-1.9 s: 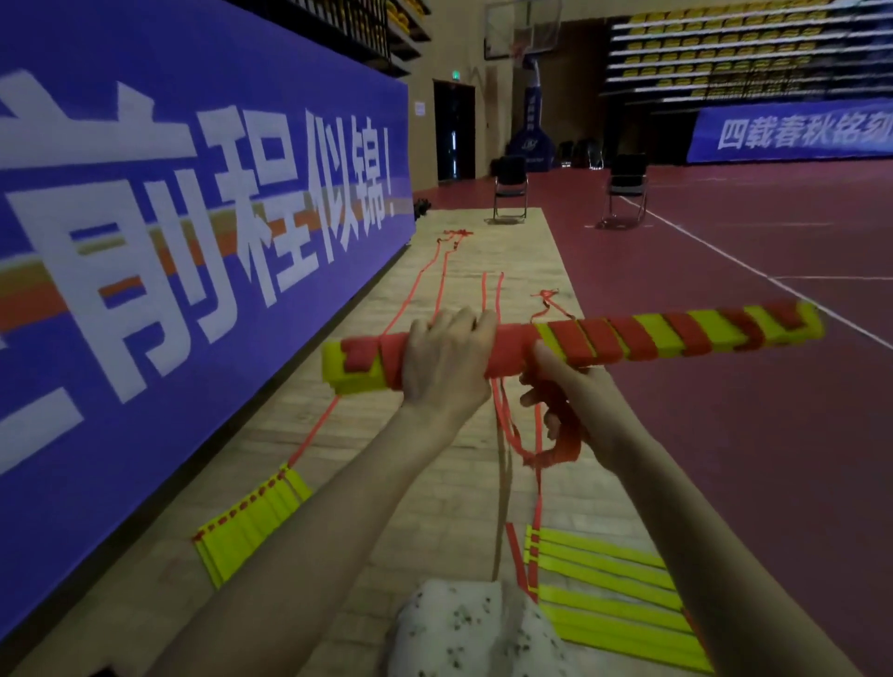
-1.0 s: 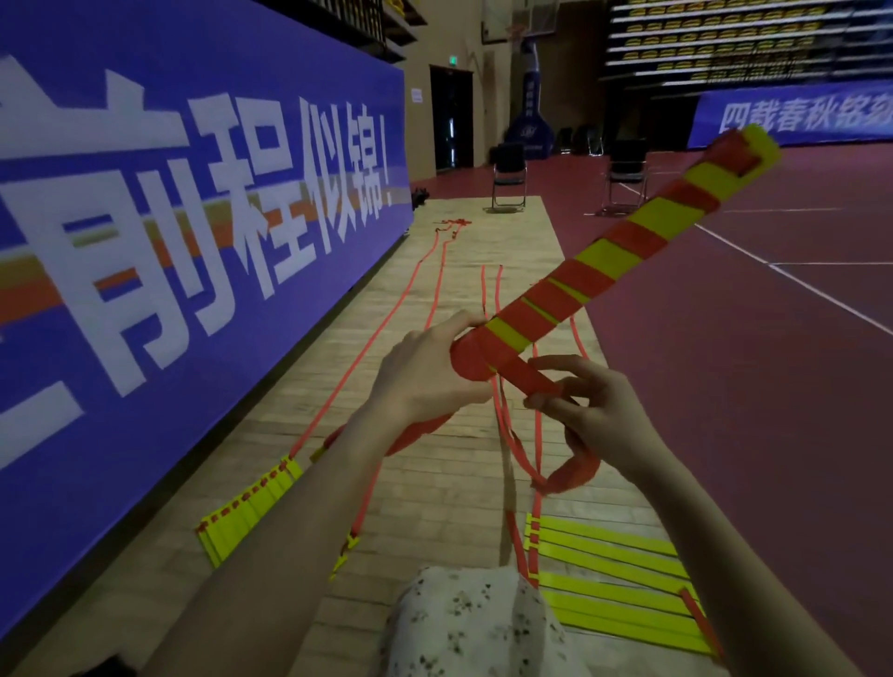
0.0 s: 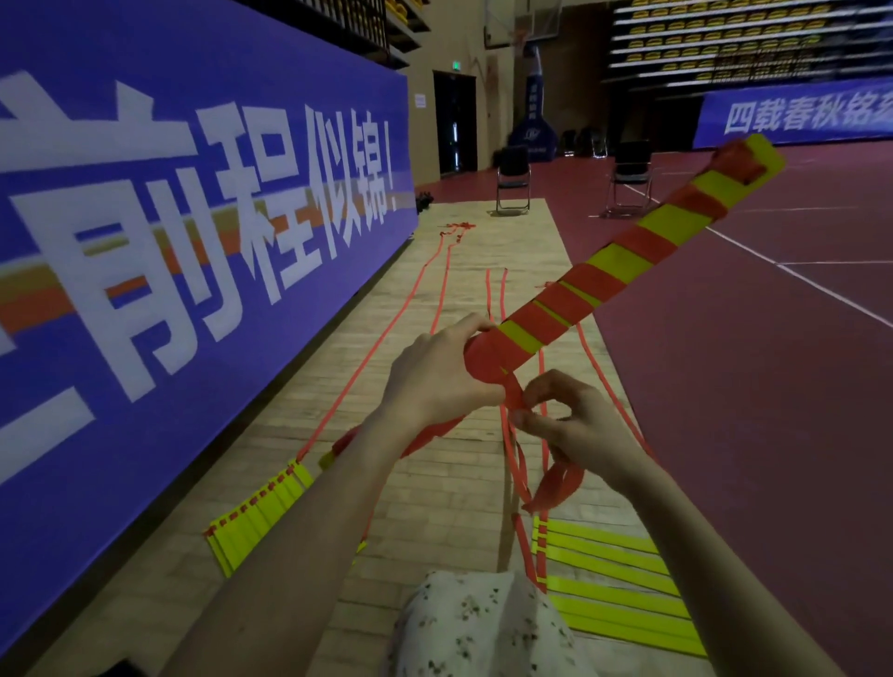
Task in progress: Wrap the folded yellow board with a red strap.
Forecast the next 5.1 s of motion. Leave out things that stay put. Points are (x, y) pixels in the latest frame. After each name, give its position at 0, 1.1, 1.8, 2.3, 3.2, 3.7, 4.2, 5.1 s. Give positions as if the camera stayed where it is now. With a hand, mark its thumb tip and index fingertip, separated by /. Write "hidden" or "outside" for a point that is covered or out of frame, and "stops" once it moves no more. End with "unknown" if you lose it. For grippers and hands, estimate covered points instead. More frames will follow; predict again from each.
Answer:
folded yellow slat bundle: (533, 328) (561, 358) (572, 345) (563, 350) (558, 357) (571, 379) (572, 392) (540, 408)
red strap: (555, 475) (549, 460) (561, 463) (574, 480) (569, 450) (572, 463) (577, 466) (584, 473)
left hand: (513, 388)/(503, 330) (526, 435)/(512, 416) (471, 360)/(475, 344) (530, 410)/(518, 370) (543, 416)/(530, 382) (500, 418)/(517, 353) (536, 419)/(537, 361) (516, 417)/(544, 359)
right hand: (511, 414)/(525, 406) (524, 355)/(536, 383) (543, 316)/(539, 355) (541, 343)/(564, 390) (546, 360)/(553, 385) (569, 358)/(577, 391) (589, 362)/(588, 391) (582, 389)/(588, 404)

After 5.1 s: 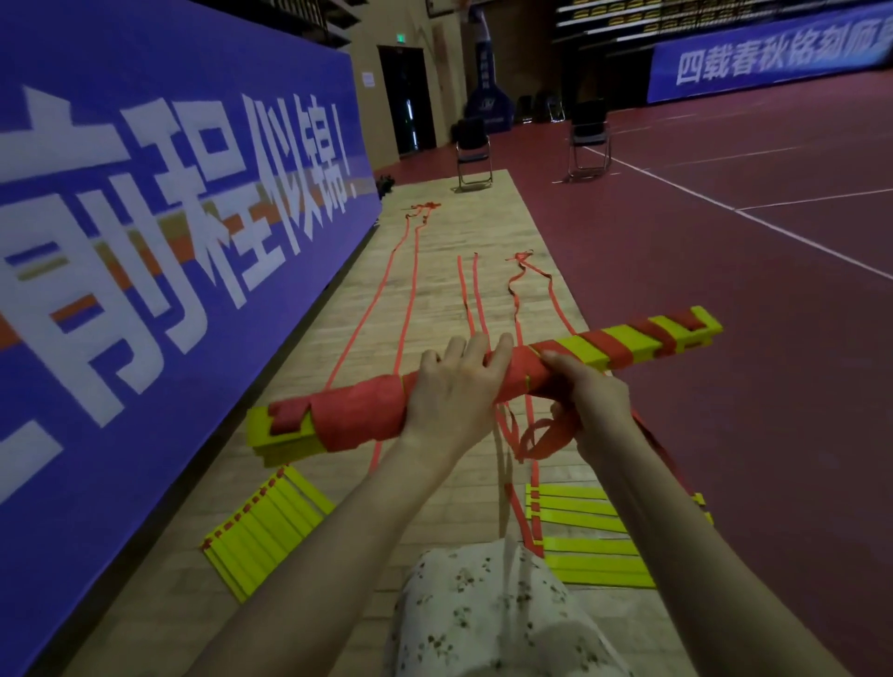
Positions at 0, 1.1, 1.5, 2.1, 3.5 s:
folded yellow slat bundle: (502, 380) (533, 359) (513, 362) (509, 355) (486, 387)
red strap: (550, 437) (555, 437) (571, 438) (581, 435) (533, 454)
left hand: (480, 391)/(500, 331) (542, 394)/(512, 349) (497, 351)/(535, 318) (477, 354)/(505, 318) (443, 353)/(438, 367)
right hand: (541, 356)/(548, 369) (545, 324)/(545, 364) (563, 319)/(567, 349) (572, 314)/(567, 354) (566, 365)/(565, 414)

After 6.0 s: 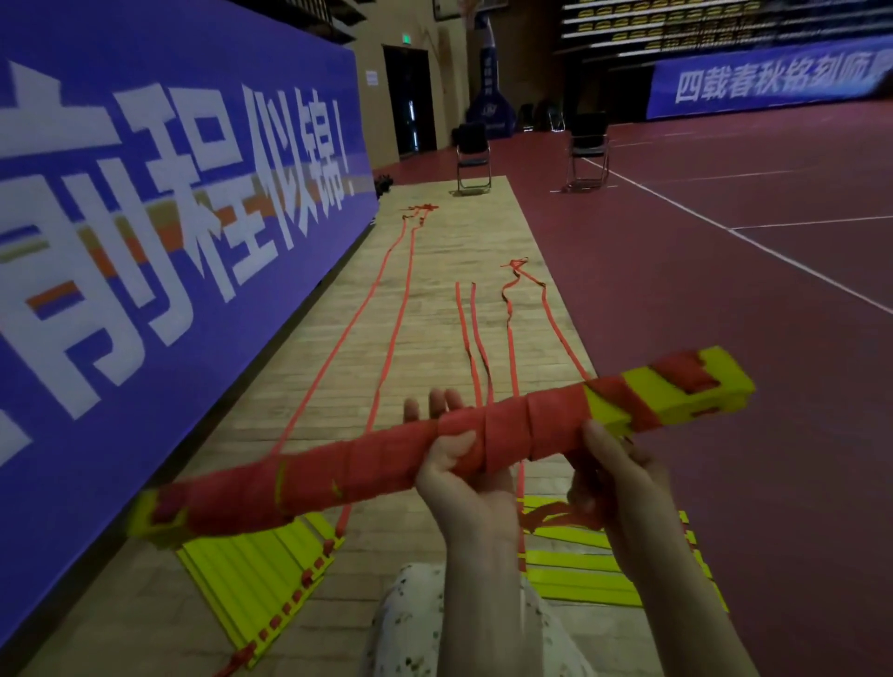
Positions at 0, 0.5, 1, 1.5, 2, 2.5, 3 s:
folded yellow slat bundle: (453, 444) (450, 437) (436, 413) (499, 431) (391, 417) (472, 441) (452, 415)
red strap: (561, 514) (549, 491) (579, 511) (578, 498) (577, 503) (596, 526) (574, 478)
left hand: (474, 416)/(425, 389) (507, 438)/(488, 392) (467, 393)/(428, 359) (467, 374)/(458, 376) (448, 429)/(417, 354) unknown
right hand: (594, 421)/(578, 461) (627, 397)/(604, 434) (626, 405)/(579, 422) (663, 409)/(611, 434) (625, 406)/(622, 429) (600, 422)/(613, 460) (660, 381)/(634, 397)

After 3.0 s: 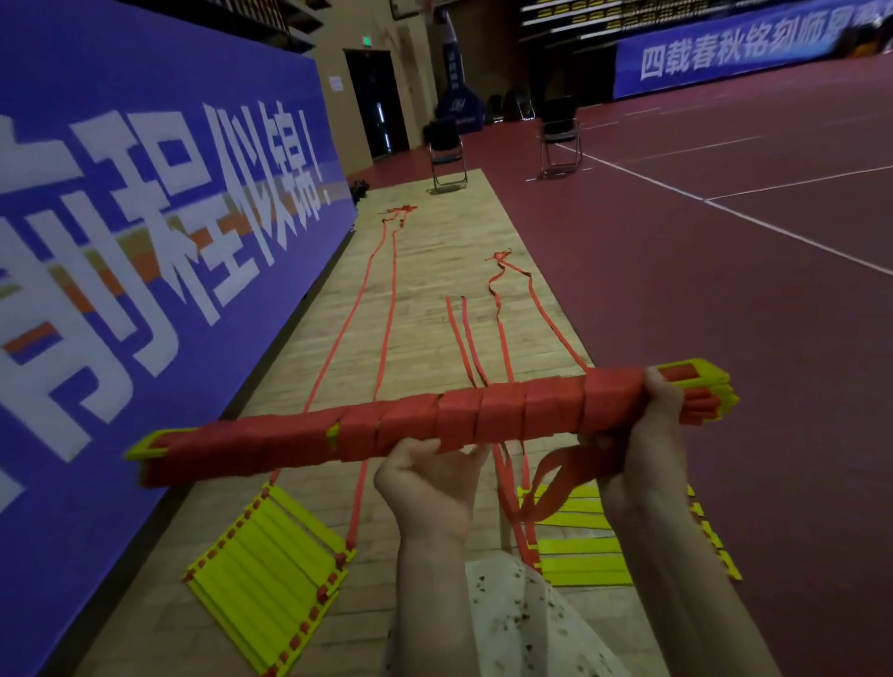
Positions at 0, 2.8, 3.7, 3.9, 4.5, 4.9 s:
folded yellow slat bundle: (440, 422) (401, 419) (425, 429) (431, 432) (405, 441) (415, 435)
red strap: (569, 470) (587, 505) hidden hidden (618, 494) (596, 524)
left hand: (440, 440)/(438, 418) (392, 409)/(344, 374) unknown
right hand: (644, 364)/(620, 383) (649, 409)/(594, 433) unknown

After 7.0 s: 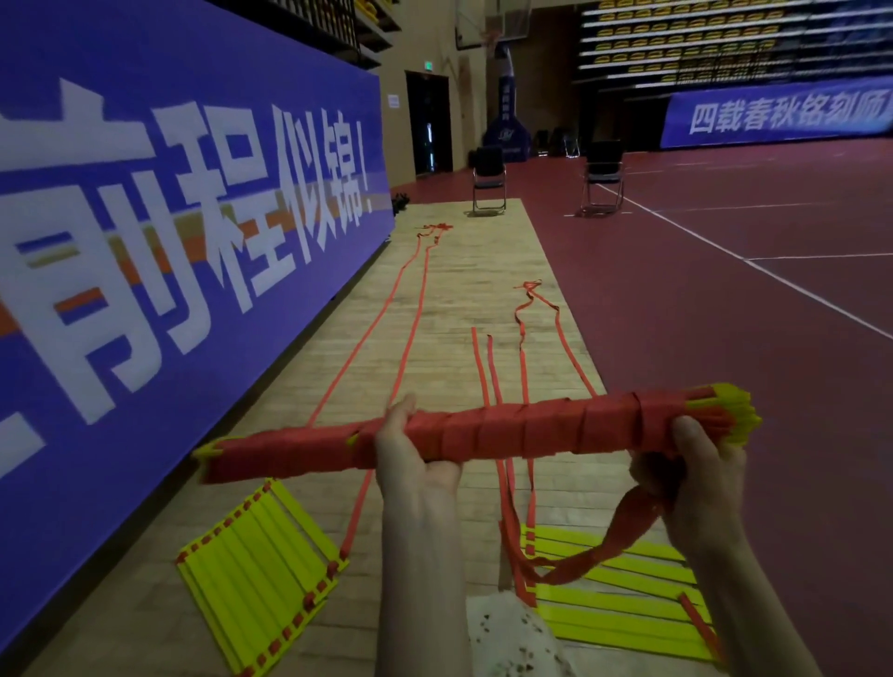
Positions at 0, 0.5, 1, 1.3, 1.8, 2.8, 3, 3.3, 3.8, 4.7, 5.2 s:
folded yellow slat bundle: (477, 433) (400, 433) (449, 423) (489, 441) (509, 407) (495, 427) (478, 439) (530, 423) (470, 433) (505, 438) (533, 426)
red strap: (621, 530) (597, 567) (581, 522) (618, 522) (602, 490) (638, 511) (622, 528) (603, 490) (612, 508) (630, 540) (604, 506)
right hand: (682, 413)/(654, 446) (668, 413)/(593, 459) (640, 404)/(631, 426) (655, 402)/(627, 427) (704, 375)/(665, 390) (654, 389)/(622, 428) (643, 398)/(605, 431) (650, 397)/(640, 423) (629, 400)/(573, 454) (619, 403)/(599, 464) (636, 387)/(608, 417)

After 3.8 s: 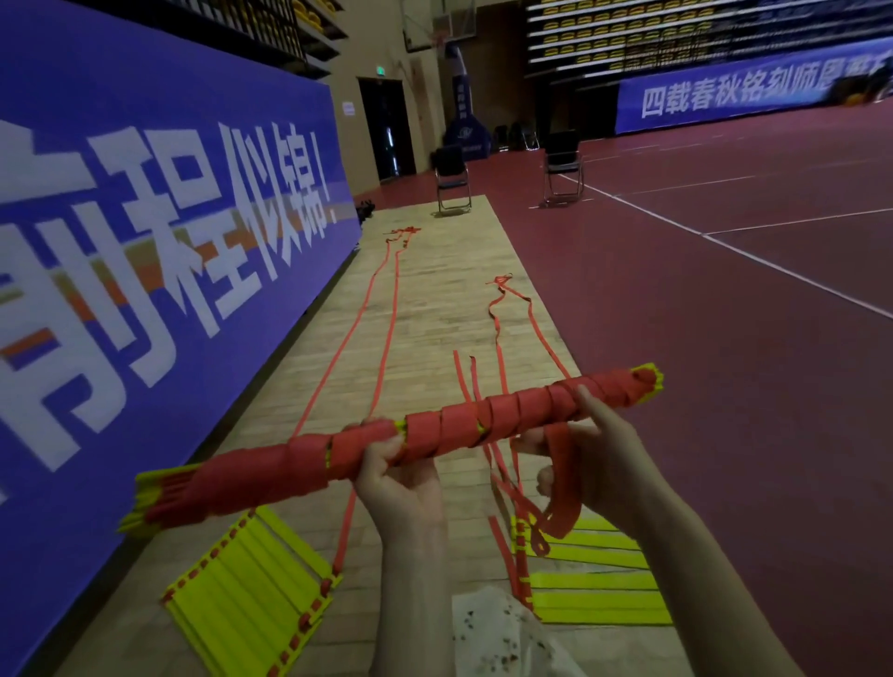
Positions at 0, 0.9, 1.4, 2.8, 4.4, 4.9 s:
folded yellow slat bundle: (419, 436) (454, 436) (477, 421) (504, 406) (420, 439) (415, 423)
red strap: (562, 491) (579, 520) (548, 491) (543, 494) (478, 525) (467, 529)
left hand: (402, 432)/(379, 420) (398, 408)/(397, 413) (413, 410)/(388, 388) (379, 407)/(372, 413) (410, 436)/(333, 369) unknown
right hand: (570, 385)/(522, 444) (555, 389)/(549, 450) (564, 373)/(549, 404) (544, 364)/(533, 401) (494, 389)/(477, 424) (483, 404)/(459, 423)

